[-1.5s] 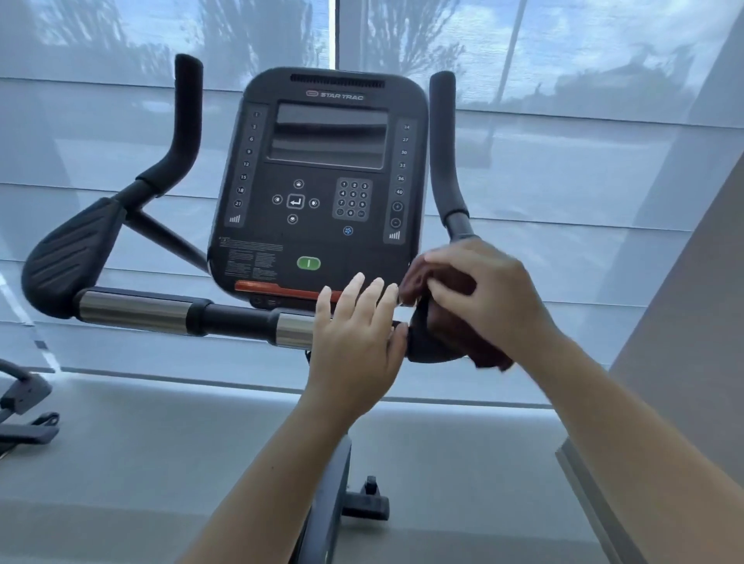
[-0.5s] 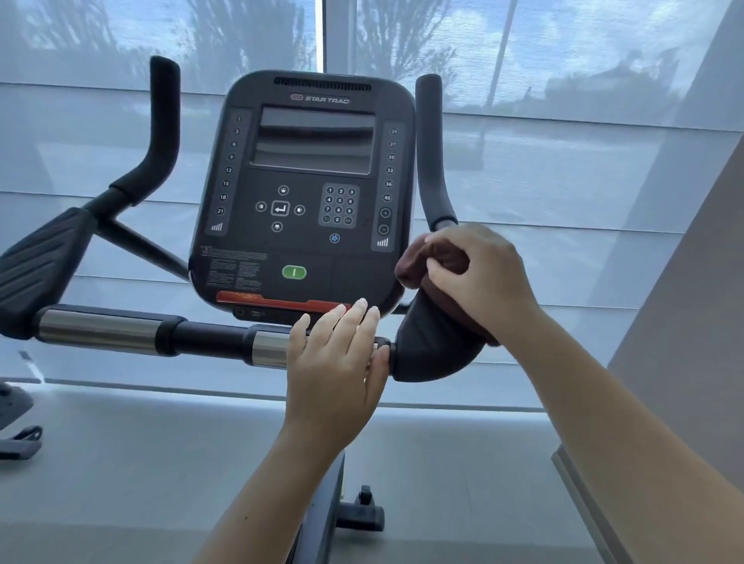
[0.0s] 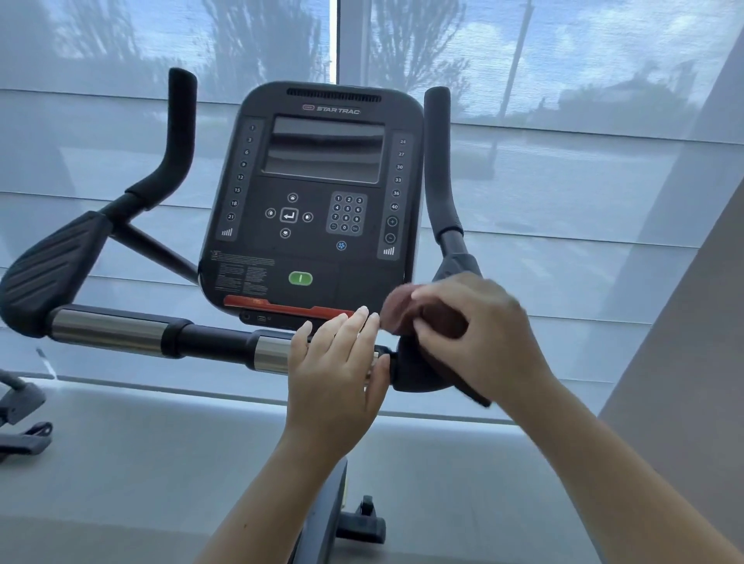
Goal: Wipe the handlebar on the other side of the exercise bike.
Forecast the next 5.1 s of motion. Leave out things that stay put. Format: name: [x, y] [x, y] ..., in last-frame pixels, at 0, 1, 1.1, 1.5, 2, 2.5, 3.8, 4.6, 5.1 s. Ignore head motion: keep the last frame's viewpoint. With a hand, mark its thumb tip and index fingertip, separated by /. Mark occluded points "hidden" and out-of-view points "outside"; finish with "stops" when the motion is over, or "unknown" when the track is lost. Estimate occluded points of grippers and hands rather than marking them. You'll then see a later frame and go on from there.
dark brown rag: [437, 323] [482, 282] [495, 319] [510, 329] [508, 317] [489, 339] [525, 293] [471, 236] [456, 222]
left hand: [377, 346]/[369, 319] [380, 348]/[371, 323] [393, 345]/[377, 315] [451, 361]/[425, 327] [456, 356]/[426, 326] [450, 367]/[419, 326] [493, 294]/[466, 257] [500, 288]/[463, 258] [501, 296]/[476, 242]
right hand: [418, 316]/[413, 299] [468, 264]/[478, 249] [477, 307]/[489, 286] [499, 323]/[510, 304] [500, 317]/[502, 293] [479, 319]/[490, 295] [520, 267]/[519, 258] [458, 227]/[458, 220] [450, 202]/[447, 198]

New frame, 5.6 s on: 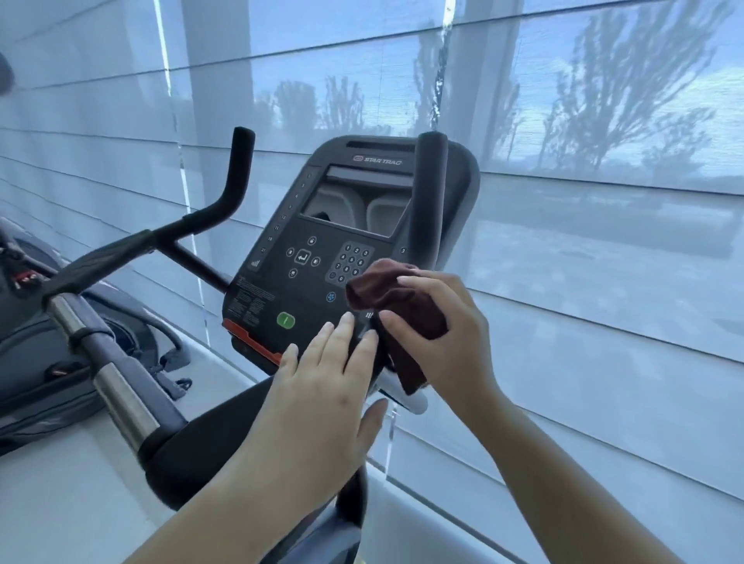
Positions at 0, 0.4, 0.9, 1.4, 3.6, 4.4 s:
dark brown rag: [401, 309] [449, 180] [437, 194] [445, 234] [419, 206] [387, 258]
left hand: [382, 399]/[367, 323] [422, 308]/[404, 239] [413, 312]/[403, 276] [410, 313]/[393, 285] [342, 401]/[392, 364] [335, 395]/[381, 356]
right hand: [381, 317]/[392, 287] [439, 181]/[457, 154] [425, 198]/[436, 179] [431, 237]/[450, 215] [404, 207]/[414, 170] [370, 272]/[365, 249]

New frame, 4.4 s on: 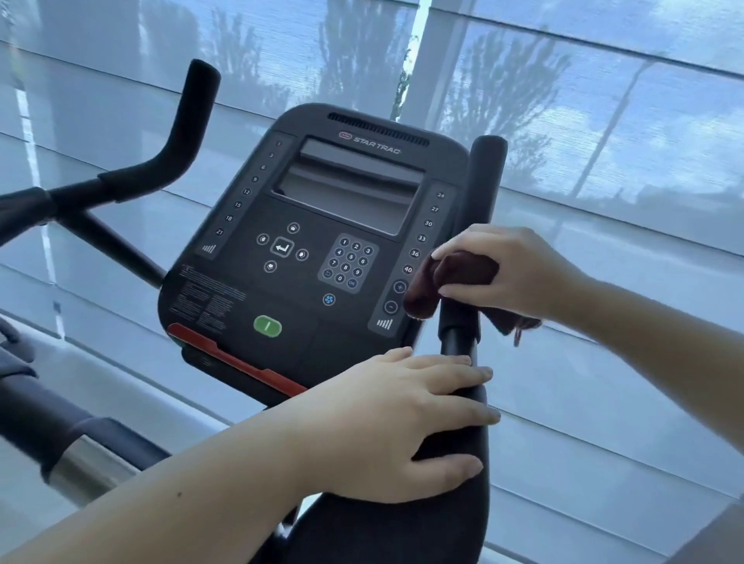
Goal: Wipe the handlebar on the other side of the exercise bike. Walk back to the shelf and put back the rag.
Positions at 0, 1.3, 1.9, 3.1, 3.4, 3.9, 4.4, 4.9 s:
dark brown rag: [463, 274] [502, 317] [503, 266] outside hidden hidden hidden hidden
left hand: [487, 455]/[516, 400] [474, 422]/[475, 390] [459, 422]/[464, 399] unknown
right hand: [440, 288]/[430, 260] [488, 311]/[500, 282] [500, 265]/[504, 244] outside unknown

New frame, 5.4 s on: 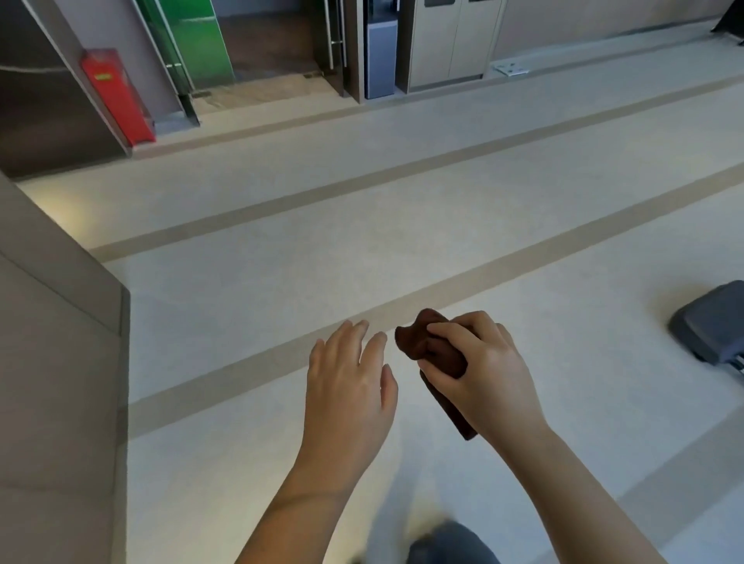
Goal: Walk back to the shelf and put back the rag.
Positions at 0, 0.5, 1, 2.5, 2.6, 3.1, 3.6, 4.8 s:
dark brown rag: [437, 355] [498, 154] [443, 81] outside outside outside outside outside
left hand: [379, 376]/[376, 345] [463, 155]/[461, 139] [415, 95]/[411, 86] outside outside outside outside outside
right hand: [423, 363]/[428, 329] [489, 159]/[494, 141] [437, 84]/[440, 73] outside outside outside outside outside

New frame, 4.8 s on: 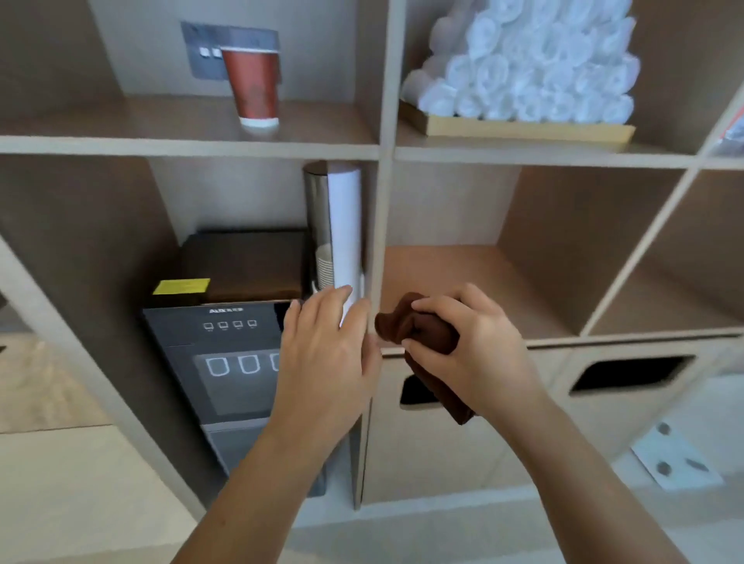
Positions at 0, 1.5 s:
dark brown rag: [425, 335] [69, 105]
left hand: [362, 343]/[361, 313] [6, 124]/outside
right hand: [406, 341]/[411, 304] [15, 85]/[50, 71]

